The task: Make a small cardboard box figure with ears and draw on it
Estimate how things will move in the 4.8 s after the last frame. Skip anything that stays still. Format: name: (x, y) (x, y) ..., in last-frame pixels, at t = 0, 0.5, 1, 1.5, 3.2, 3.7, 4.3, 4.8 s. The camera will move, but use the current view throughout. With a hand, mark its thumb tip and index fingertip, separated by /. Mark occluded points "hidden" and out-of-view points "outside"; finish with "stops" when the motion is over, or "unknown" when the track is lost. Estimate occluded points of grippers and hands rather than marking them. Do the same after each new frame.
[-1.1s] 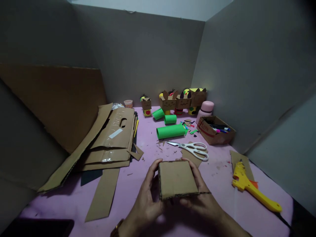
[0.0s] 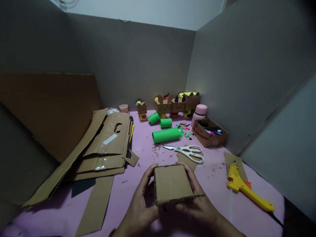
small cardboard box with ears: (173, 184) (172, 185) (170, 193) (169, 193) (150, 175) (162, 186) stops
left hand: (166, 205)/(156, 166) (167, 202)/(156, 166) (161, 180)/(158, 169) (161, 179)/(157, 170) (140, 167)/(142, 162) (153, 178)/(153, 165) stops
right hand: (178, 209)/(179, 165) (179, 210)/(178, 164) (173, 190)/(171, 172) (172, 188)/(171, 171) (176, 177)/(172, 169) (176, 187)/(172, 165) stops

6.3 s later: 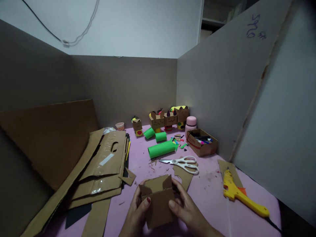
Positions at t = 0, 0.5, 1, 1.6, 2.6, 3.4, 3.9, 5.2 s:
small cardboard box with ears: (159, 202) (158, 202) (159, 202) (160, 201) (160, 201) (160, 201) (160, 201) (156, 196)
left hand: (150, 195)/(146, 178) (150, 195)/(148, 178) (150, 195)/(148, 178) (152, 199)/(149, 179) (154, 201)/(148, 179) (153, 199)/(148, 180) (154, 204)/(148, 179) (147, 203)/(145, 178)

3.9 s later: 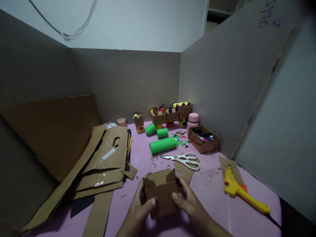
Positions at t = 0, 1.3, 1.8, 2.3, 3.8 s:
small cardboard box with ears: (161, 194) (157, 190) (160, 188) (162, 186) (176, 186)
left hand: (155, 197)/(149, 174) (149, 196)/(146, 172) unknown

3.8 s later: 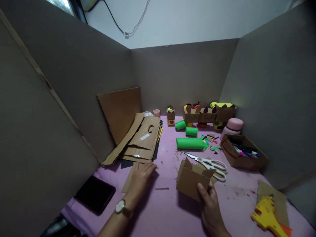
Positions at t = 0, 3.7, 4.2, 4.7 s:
small cardboard box with ears: (194, 180) (178, 178) (179, 178) (178, 180)
right hand: (200, 183)/(202, 172) (184, 191)/(188, 168) (187, 188)/(189, 168) (186, 189)/(190, 169)

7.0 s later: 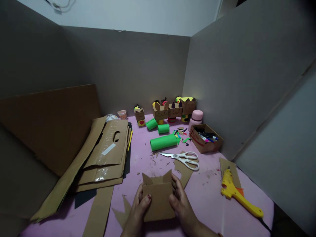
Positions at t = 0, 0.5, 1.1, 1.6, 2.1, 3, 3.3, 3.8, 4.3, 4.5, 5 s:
small cardboard box with ears: (158, 197) (160, 198) (163, 200) (165, 198) (165, 196) (150, 185) (152, 186) (152, 188) (150, 186) (151, 186) (154, 187)
left hand: (150, 192)/(152, 180) (151, 194)/(149, 180) (145, 198)/(150, 178) (139, 186)/(150, 176) (138, 190)/(148, 175) (145, 188)/(138, 174) (145, 190)/(138, 175) (146, 190)/(141, 177) (143, 187)/(140, 175) (145, 188)/(143, 175) (147, 187)/(143, 174)
right hand: (172, 194)/(169, 174) (169, 198)/(169, 173) (173, 200)/(168, 173) (180, 185)/(168, 178) (176, 192)/(174, 173) (181, 195)/(181, 171) unknown

